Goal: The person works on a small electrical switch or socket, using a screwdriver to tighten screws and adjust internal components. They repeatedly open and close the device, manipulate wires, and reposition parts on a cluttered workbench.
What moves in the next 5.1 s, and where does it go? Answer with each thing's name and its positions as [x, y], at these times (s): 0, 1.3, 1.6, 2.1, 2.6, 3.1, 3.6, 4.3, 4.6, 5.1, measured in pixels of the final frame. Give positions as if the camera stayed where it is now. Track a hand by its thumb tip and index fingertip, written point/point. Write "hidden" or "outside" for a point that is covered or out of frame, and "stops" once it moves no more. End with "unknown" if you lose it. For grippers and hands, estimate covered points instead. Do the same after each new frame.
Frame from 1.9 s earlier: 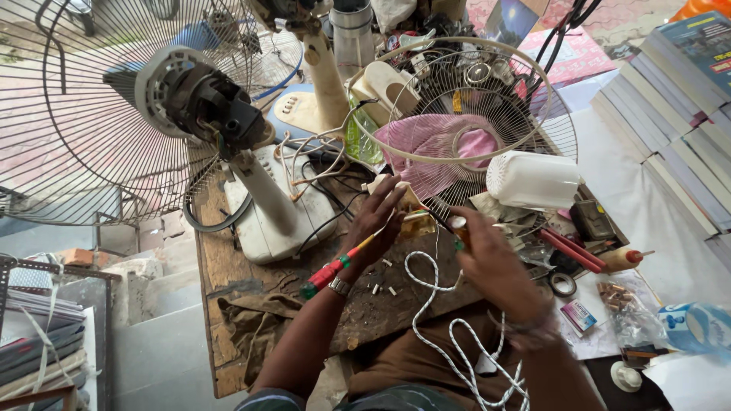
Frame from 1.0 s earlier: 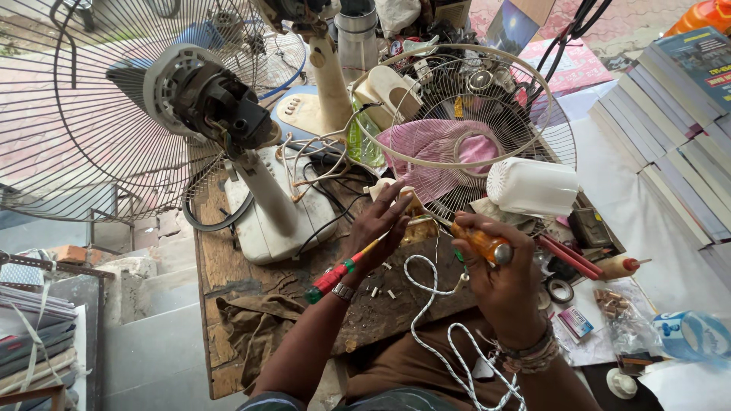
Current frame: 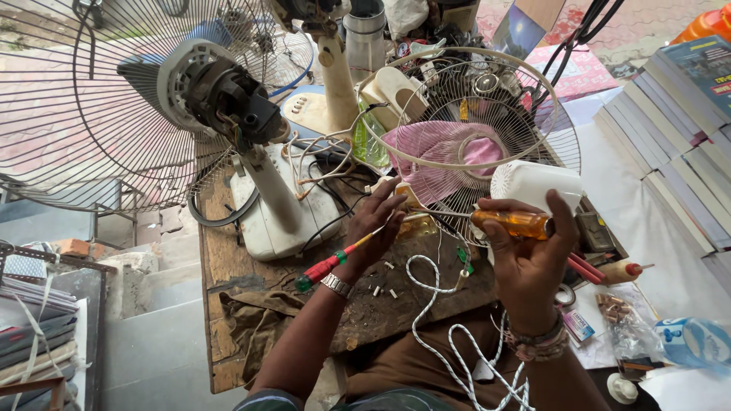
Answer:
cream electric clothes iron: [407, 209] [408, 209] [408, 209] [409, 209] [409, 211] [405, 208] [409, 215] [412, 218] stops
orange-handled screwdriver: [506, 223] [480, 171] [475, 176] [475, 174] [596, 240] [476, 259] [471, 270] [459, 303] stops
red and green screwdriver: [331, 264] [339, 269] [336, 267] [342, 269] [343, 280] [333, 269] [341, 280] [500, 308] [564, 314] [494, 309]
cream plastic cover plate: [418, 227] [419, 230] [420, 229] [423, 233] [421, 236] [416, 229] [421, 236] [428, 247] stops
left hand: [402, 214]/[404, 196] [408, 218]/[400, 215] [406, 216]/[400, 214] [410, 220]/[404, 216] [410, 225]/[400, 222] [402, 216]/[394, 214] [409, 223]/[401, 218] [429, 248]/[418, 225] stops
right hand: [488, 226]/[546, 190] [461, 181]/[479, 138] [461, 189]/[474, 145] [457, 188]/[472, 141] [575, 239]/[627, 239] [476, 281]/[481, 275] [475, 279]/[479, 262] [474, 302]/[484, 284] [552, 312]/[575, 304] [471, 304]/[497, 292]

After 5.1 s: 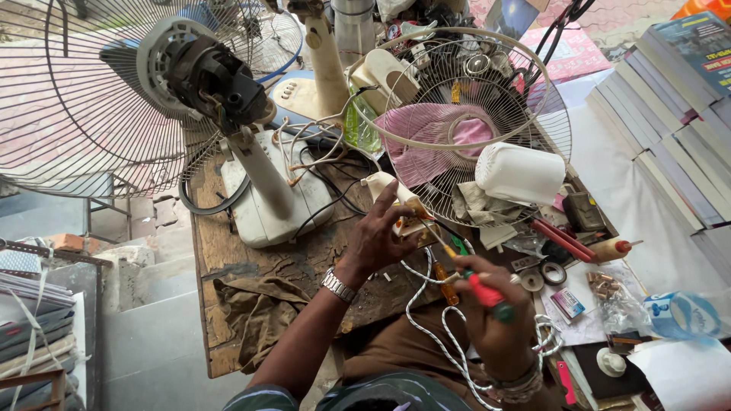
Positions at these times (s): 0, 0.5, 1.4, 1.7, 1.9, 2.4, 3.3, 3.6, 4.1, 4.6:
cream electric clothes iron: [403, 210] [403, 208] [397, 203] [397, 197] [396, 196] [390, 179] [397, 212] stops
red and green screwdriver: [477, 285] [501, 264] [588, 282] [524, 266] [541, 248] stops
cream plastic cover plate: [419, 237] [420, 234] [413, 222] [408, 213] [406, 212] [399, 191] [405, 242] stops
left hand: [418, 237]/[409, 210] [413, 233]/[403, 208] [406, 223]/[399, 194] [396, 209]/[378, 177] [394, 208]/[377, 175] [388, 186]/[375, 152] [410, 255]/[404, 199] [413, 257]/[409, 200] [414, 256]/[404, 196] [410, 257]/[402, 196]
right hand: [460, 287]/[485, 273] [487, 262]/[513, 254] [589, 281]/[615, 295] [526, 263]/[518, 260] [515, 271]/[518, 264] [443, 270]/[447, 263] [423, 249]/[416, 212] [436, 243]/[439, 227] [411, 221]/[416, 197] [417, 214]/[417, 195]

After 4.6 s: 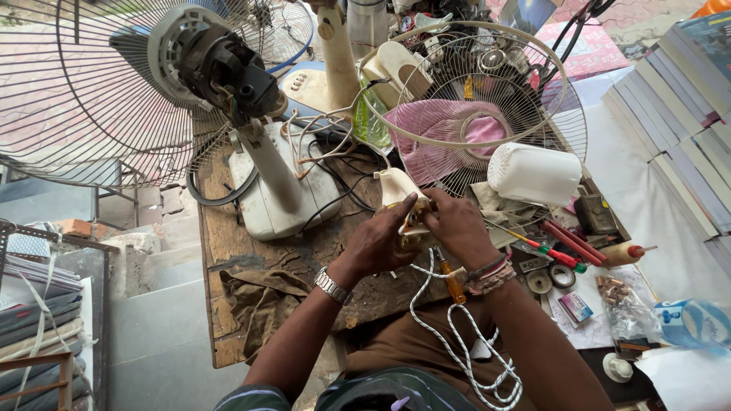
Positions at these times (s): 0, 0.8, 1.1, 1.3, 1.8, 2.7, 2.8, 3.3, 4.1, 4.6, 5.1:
left hand: [415, 255]/[410, 193] [418, 252]/[411, 190] [416, 253]/[408, 188] [416, 252]/[410, 189] [415, 251]/[408, 186] [412, 248]/[402, 185] [413, 246]/[401, 184] [413, 249]/[404, 185] [415, 247]/[401, 182] [411, 244]/[394, 181] [411, 245]/[394, 183]
right hand: [424, 211]/[424, 192] [429, 224]/[434, 221] [426, 223]/[419, 218] [427, 219]/[422, 212] [434, 221]/[420, 215] [441, 218]/[445, 210] [442, 217]/[444, 210] [422, 223]/[424, 212] [422, 213]/[422, 211] [423, 204]/[423, 203] [437, 210]/[428, 203]

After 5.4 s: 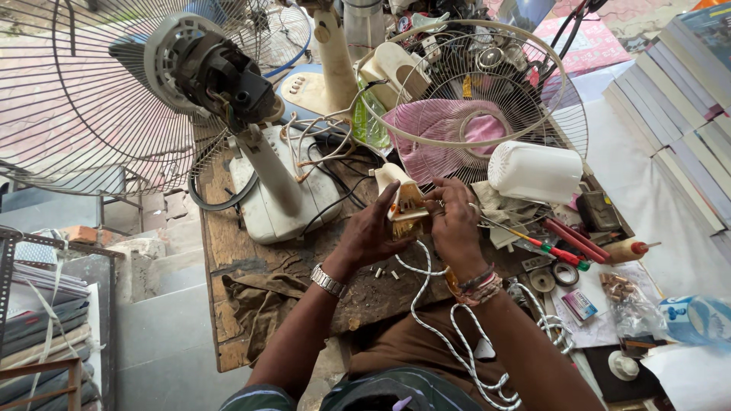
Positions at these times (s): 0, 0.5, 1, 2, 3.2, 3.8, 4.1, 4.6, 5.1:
cream electric clothes iron: [403, 202] [390, 176] [385, 177] [400, 252] [403, 255] [403, 254] [406, 255] stops
yellow tester screwdriver: hidden hidden hidden hidden hidden [418, 371] [483, 227] [469, 207] [449, 203]
cream plastic cover plate: [410, 226] [390, 176] [383, 160] [403, 208] [408, 210] stops
left hand: [411, 241]/[392, 182] [392, 197]/[383, 154] [387, 175]/[361, 128] [399, 210]/[399, 203] [406, 238]/[390, 200] [407, 238]/[395, 203] stops
right hand: [430, 198]/[429, 195] [425, 263]/[428, 255] [468, 277]/[472, 269] [455, 298]/[446, 275] outside/[418, 399] [411, 371]/[405, 351] [473, 228]/[487, 210] [456, 203]/[472, 196] [441, 202]/[444, 193]

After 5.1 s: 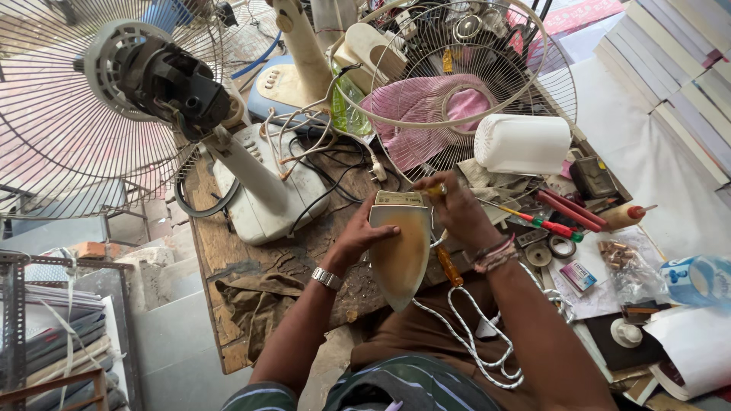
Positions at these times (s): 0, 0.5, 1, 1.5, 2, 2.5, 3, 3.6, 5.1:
cream electric clothes iron: [400, 245] [399, 251] [399, 255] [396, 265] [406, 266] [410, 267] stops
yellow tester screwdriver: [435, 191] [438, 168] [461, 187] [434, 234] [454, 266] [469, 258] [486, 280] [467, 285] [451, 277]
cream plastic cover plate: [400, 199] [400, 203] [406, 210] [399, 218] [409, 245] [414, 248] [423, 254] [422, 253] [419, 250]
left hand: [397, 230]/[386, 191] [399, 233]/[387, 194] [398, 243]/[388, 193] [389, 257]/[383, 221] [399, 286]/[393, 253] [403, 284]/[400, 262] [410, 288]/[411, 270] [407, 288]/[409, 270] [403, 285]/[404, 264]
right hand: [426, 190]/[429, 180] [429, 171]/[435, 165] [453, 188]/[457, 179] [420, 245]/[424, 224] [432, 264]/[433, 260] [457, 259]/[459, 246] [467, 282]/[487, 270] [448, 282]/[470, 276] [430, 276]/[452, 268]

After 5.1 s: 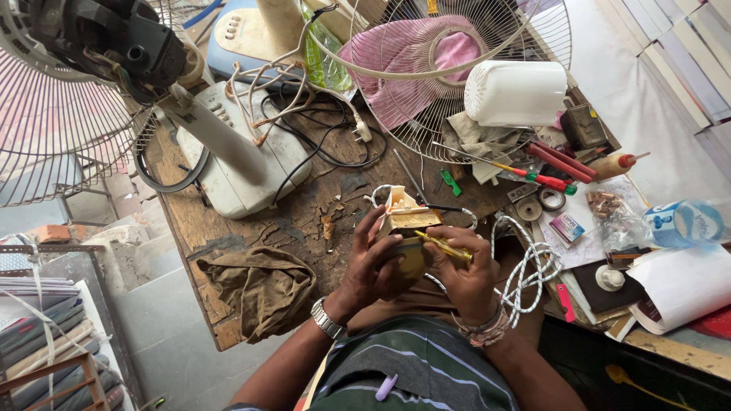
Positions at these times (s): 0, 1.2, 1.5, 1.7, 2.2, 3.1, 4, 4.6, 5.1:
cream electric clothes iron: [407, 240] [400, 242] [398, 243] [401, 241] [402, 241] [408, 241] [396, 228] [391, 237] [397, 239]
yellow tester screwdriver: [450, 249] [444, 238] [440, 232] [460, 229] [460, 228] [507, 233] [515, 232] [519, 232] [499, 211]
cream plastic cover plate: [413, 220] [404, 212] [402, 208] [403, 207] [404, 207] [410, 213] [401, 246] [482, 200] [462, 192]
left hand: [399, 258]/[399, 237] [396, 252]/[392, 226] [395, 250]/[390, 222] [394, 248]/[388, 220] [394, 248]/[389, 221] [398, 254]/[397, 231] [394, 244]/[387, 232] [378, 239]/[349, 193] [384, 243]/[356, 193]
right hand: [427, 249]/[451, 239] [423, 237]/[446, 227] [422, 231]/[442, 222] [441, 226]/[461, 217] [439, 227]/[460, 219] [490, 231]/[520, 215] [430, 250]/[427, 248] [494, 223]/[500, 221] [479, 203]/[487, 194]

